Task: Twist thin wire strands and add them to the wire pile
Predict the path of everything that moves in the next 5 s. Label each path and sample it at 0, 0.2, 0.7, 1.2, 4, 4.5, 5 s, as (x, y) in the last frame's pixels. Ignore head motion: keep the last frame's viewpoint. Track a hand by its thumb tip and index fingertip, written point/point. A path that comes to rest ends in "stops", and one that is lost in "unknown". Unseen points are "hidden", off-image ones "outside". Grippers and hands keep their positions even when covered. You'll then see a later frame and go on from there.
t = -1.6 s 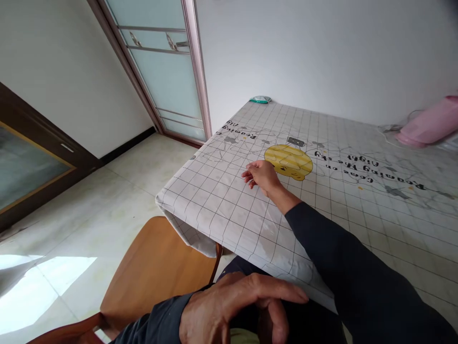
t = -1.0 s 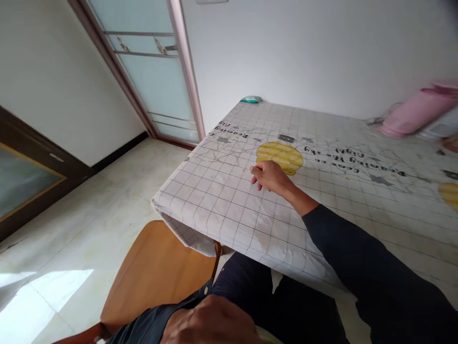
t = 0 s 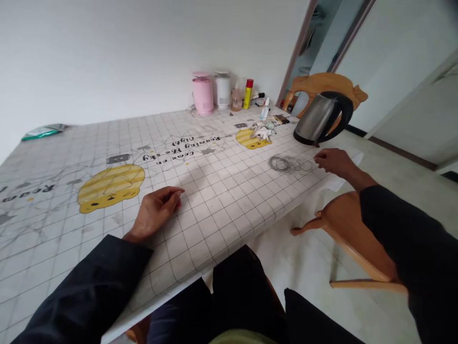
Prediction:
tangled coil of thin wire: (288, 164) (288, 164) (284, 163) (290, 154) (268, 163) stops
thin wire strand: hidden hidden hidden hidden (173, 195) (178, 182) (183, 190)
left hand: (183, 192)/(184, 193) (185, 195)/(185, 195) (186, 199)/(188, 199) (187, 201)/(188, 200) (164, 182)/(169, 190) (173, 185)/(180, 188) (185, 193)/(189, 197)
right hand: (317, 159)/(313, 162) (292, 157)/(293, 160) (293, 156)/(291, 158) (299, 142)/(298, 145) (184, 195)/(180, 201) (185, 186)/(179, 182) (182, 181)/(181, 189)

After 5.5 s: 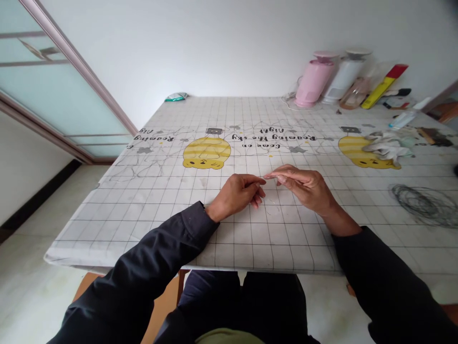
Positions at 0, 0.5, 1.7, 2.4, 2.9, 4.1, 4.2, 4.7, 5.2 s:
left hand: (263, 185)/(268, 187) (255, 182)/(263, 185) (258, 173)/(261, 179) (256, 182)/(263, 188) (256, 181)/(261, 189) (254, 169)/(256, 172) (257, 167)/(257, 173) (252, 165)/(256, 171) (248, 163)/(251, 169)
right hand: (279, 179)/(266, 177) (273, 186)/(258, 183) (274, 181)/(267, 175) (268, 187)/(258, 186) (270, 188)/(252, 180) (268, 184)/(265, 188) (273, 177)/(269, 186) (278, 175)/(266, 170) (275, 183)/(261, 174)

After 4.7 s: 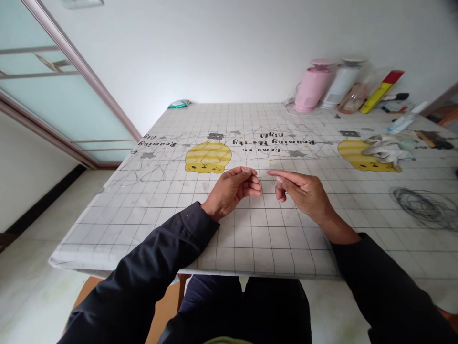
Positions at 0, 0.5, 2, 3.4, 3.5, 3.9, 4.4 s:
thin wire strand: (264, 175) (263, 178) (268, 179) (266, 199) (267, 201) (271, 170) (265, 168)
left hand: (252, 169)/(256, 175) (249, 167)/(251, 173) (265, 177)/(258, 185) (261, 194)/(245, 195) (262, 197)/(246, 197) (256, 170)/(242, 178) (260, 171)/(248, 180)
right hand: (278, 179)/(266, 174) (275, 186)/(262, 178) (280, 178)/(265, 178) (275, 205)/(272, 216) (277, 211)/(275, 222) (307, 173)/(286, 174) (277, 164)/(272, 165)

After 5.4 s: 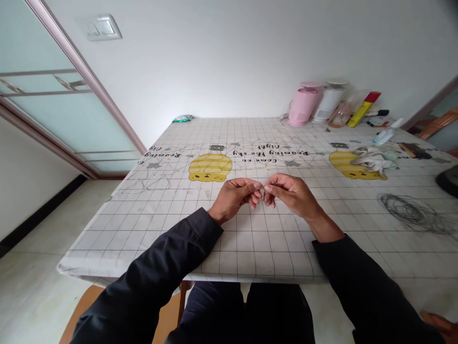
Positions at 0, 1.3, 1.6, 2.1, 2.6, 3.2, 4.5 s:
thin wire strand: (263, 185) (271, 195) (269, 191) (267, 190) (264, 185) (262, 194) (260, 191)
left hand: (263, 184)/(260, 192) (272, 193)/(270, 201) (269, 188)/(268, 196) (269, 190)/(268, 199) (265, 185)/(261, 178) (267, 193)/(261, 190) (258, 189)/(256, 187)
right hand: (265, 187)/(266, 193) (273, 177)/(267, 183) (277, 174)/(271, 178) (270, 185)/(272, 186) (269, 183)/(265, 186) (269, 194)/(265, 202) (265, 191)/(261, 196)

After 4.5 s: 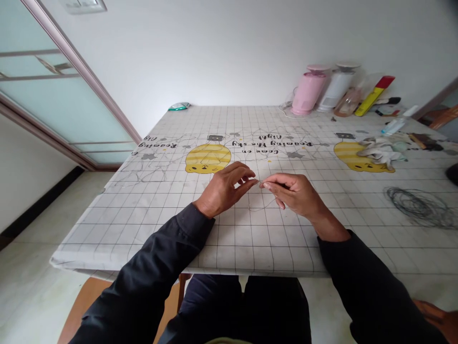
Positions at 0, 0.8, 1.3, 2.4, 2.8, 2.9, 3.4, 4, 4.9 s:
thin wire strand: (260, 184) (268, 173) (265, 178) (264, 176) (258, 172) (245, 172) (183, 171) (194, 173) hidden
left hand: (258, 182)/(256, 180) (258, 195)/(264, 181) (256, 187)/(254, 188) (257, 184)/(253, 190) (282, 240)/(264, 240) (289, 250)/(268, 247) (280, 246)/(277, 249) (282, 245)/(281, 244) (209, 193)/(186, 176)
right hand: (265, 185)/(261, 189) (278, 168)/(273, 174) (276, 173)/(270, 176) (276, 174)/(270, 176) (262, 172)/(261, 175) (249, 172)/(250, 175) (187, 171)/(190, 174) (201, 172)/(207, 181) (249, 187)/(251, 197)

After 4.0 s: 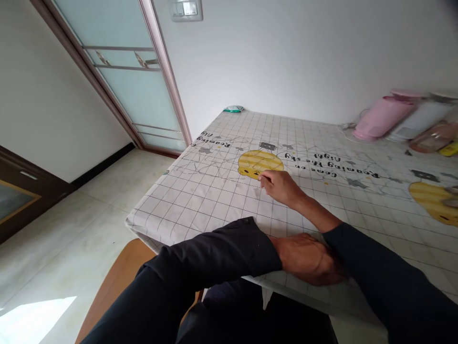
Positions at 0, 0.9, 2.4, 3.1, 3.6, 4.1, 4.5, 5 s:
left hand: (343, 279)/(339, 277) (260, 199)/(239, 177) (263, 197)/(254, 173) (335, 220)/(332, 212) (329, 217)/(321, 211) (324, 219)/(318, 212) (320, 220)/(317, 213) (321, 224)/(320, 216)
right hand: (260, 178)/(264, 188) (308, 206)/(305, 216) (306, 208)/(312, 220) outside outside outside outside unknown

